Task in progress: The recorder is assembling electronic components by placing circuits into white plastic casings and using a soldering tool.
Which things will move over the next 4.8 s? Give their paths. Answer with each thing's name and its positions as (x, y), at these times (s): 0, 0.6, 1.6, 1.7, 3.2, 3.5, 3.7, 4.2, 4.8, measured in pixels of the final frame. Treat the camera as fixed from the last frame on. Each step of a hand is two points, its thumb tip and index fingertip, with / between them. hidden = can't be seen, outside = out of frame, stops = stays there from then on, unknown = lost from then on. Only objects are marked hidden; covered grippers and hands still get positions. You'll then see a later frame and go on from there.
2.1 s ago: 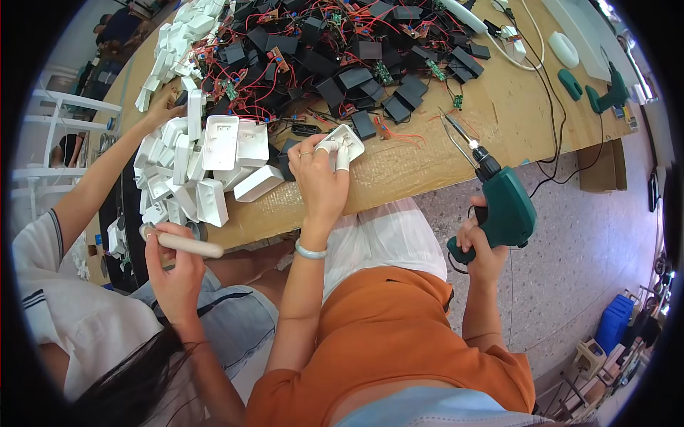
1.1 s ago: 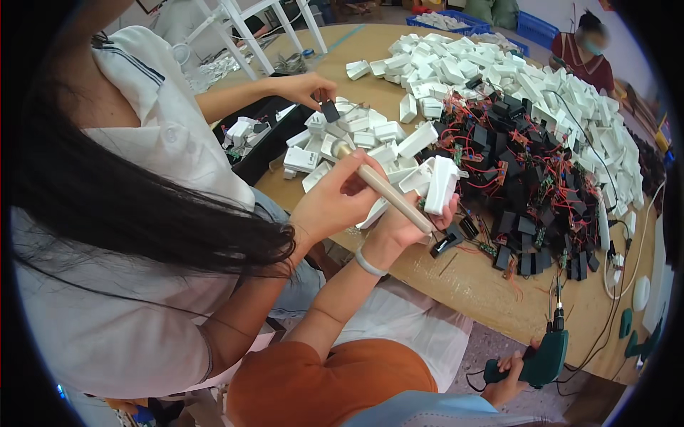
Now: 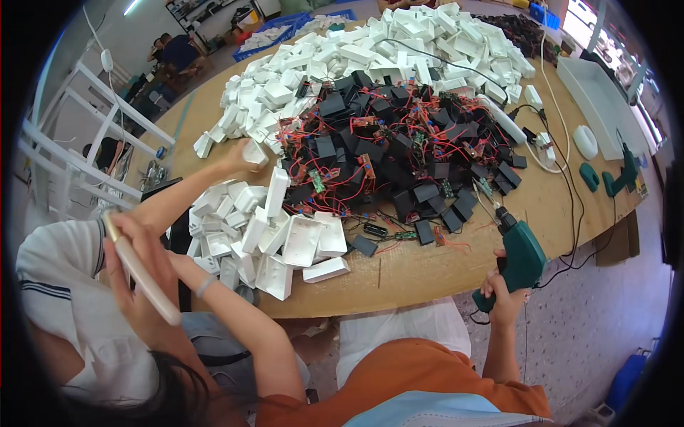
green soldering gun: (520, 254) (551, 283) (549, 296) (551, 303) (524, 317) (492, 337) (483, 339) (471, 327) (470, 325)
white plastic casing: (302, 241) (302, 241) (406, 265) (434, 273) (434, 270) (434, 268) (435, 268) stops
wired circuit with black battery holder: hidden hidden hidden hidden (367, 247) (375, 276) stops
left hand: (239, 246)/(238, 244) (420, 254)/(419, 236) (380, 275)/(388, 253) (413, 280)/(426, 259) (404, 257)/(406, 248) (435, 282)/(433, 276) (431, 279)/(430, 273) stops
right hand: (492, 274)/(498, 252) (521, 296)/(530, 274) (518, 309)/(528, 286) (521, 313)/(532, 292) (493, 332)/(503, 311) (470, 345)/(472, 344) (466, 347)/(470, 343) (458, 337)/(462, 345) (457, 339)/(462, 330)

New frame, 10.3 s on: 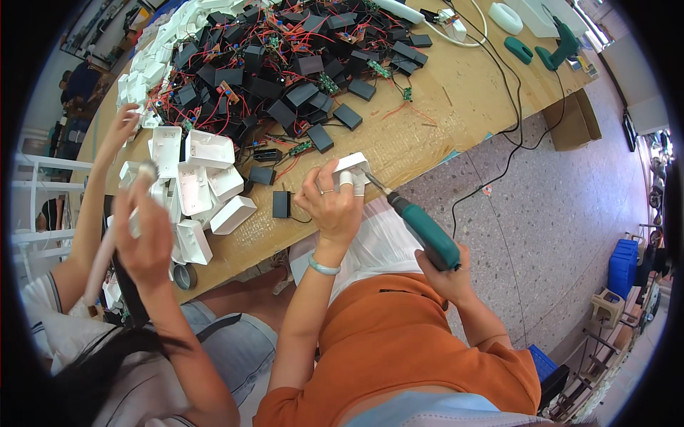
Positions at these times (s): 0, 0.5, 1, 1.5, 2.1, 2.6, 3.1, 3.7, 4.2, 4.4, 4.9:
green soldering gun: (430, 235) (466, 228) (467, 230) (460, 234) (426, 231) (417, 226) (416, 224) (414, 224) (413, 227) (410, 228) (417, 230)
right hand: (420, 255)/(422, 240) (442, 247)/(444, 224) (440, 248)/(442, 226) (434, 254)/(435, 238) (414, 250)/(417, 238) (407, 246)/(409, 237) (406, 244)/(409, 236) (408, 245)/(410, 232) (410, 249)/(411, 230) stops

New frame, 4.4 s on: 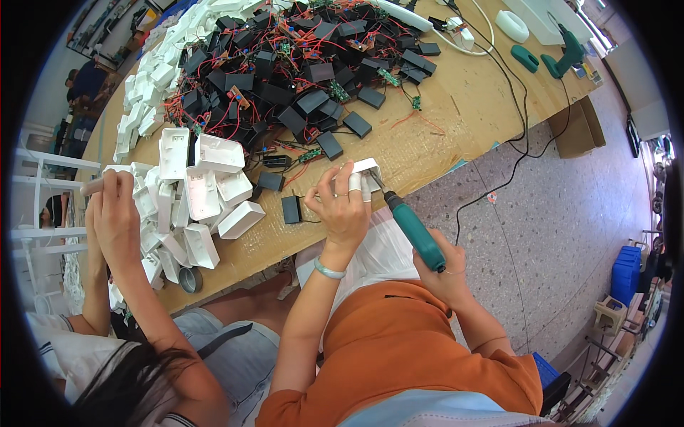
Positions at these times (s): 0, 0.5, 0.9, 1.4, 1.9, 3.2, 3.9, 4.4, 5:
green soldering gun: (418, 236) (424, 238) (433, 240) (433, 237) (425, 231) (416, 235) stops

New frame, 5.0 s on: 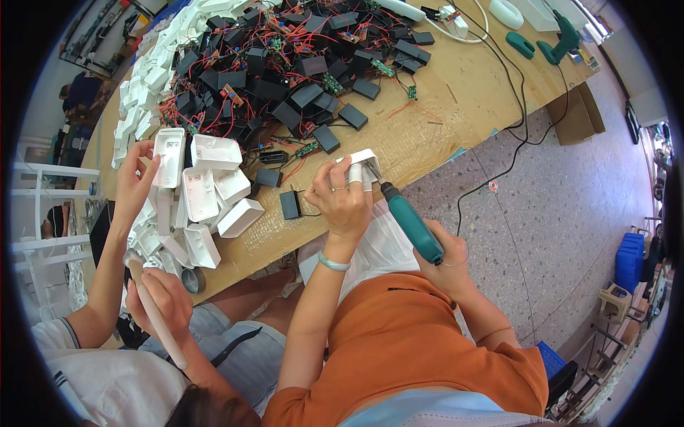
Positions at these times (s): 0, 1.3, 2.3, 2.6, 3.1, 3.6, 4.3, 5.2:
green soldering gun: (415, 227) (486, 216) (486, 214) (489, 208) (482, 185) (469, 147) (453, 143) (491, 165)
white plastic casing: (359, 165) (360, 167) (354, 161) (349, 157) (201, 185) (143, 264) (119, 312) hidden
white plastic casing: (199, 194) (199, 194) (199, 194) (199, 194) (199, 194) (199, 194) (199, 194) (289, 179)
wired circuit with black battery holder: (290, 204) (289, 204) (290, 205) (290, 201) (259, 217) (168, 258) hidden hidden
left hand: (360, 177)/(353, 172) (358, 174)/(352, 172) (352, 168)/(344, 158) (347, 162)/(340, 154) (185, 189)/(192, 162) (117, 244)/(111, 238) (127, 313)/(125, 318) (326, 173)/(323, 164)
right hand: (418, 246)/(417, 226) (456, 238)/(460, 214) (454, 237)/(458, 211) (456, 228)/(462, 203) (459, 212)/(461, 188) (438, 165)/(445, 145) (429, 177)/(426, 147) (457, 190)/(462, 161)

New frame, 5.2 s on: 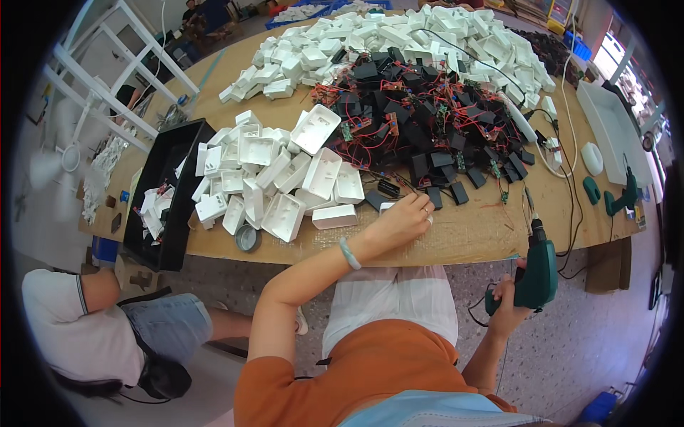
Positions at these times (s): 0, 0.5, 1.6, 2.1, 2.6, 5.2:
green soldering gun: (537, 272) (531, 270) (514, 276) (519, 263) (518, 224) hidden
white plastic casing: (393, 211) (409, 219) stops
wired circuit with black battery holder: hidden hidden (355, 185) (333, 182) (320, 237) hidden
left hand: (420, 223)/(421, 215) (391, 154)/(377, 129) (320, 157)/(315, 152) (290, 137)/(291, 135) (303, 183)/(289, 165) (384, 224)/(384, 214)
right hand: (506, 280)/(519, 262) (500, 279)/(515, 261) (486, 289)/(498, 268) (492, 277)/(504, 259) (490, 258)/(500, 244) (510, 245)/(508, 256)

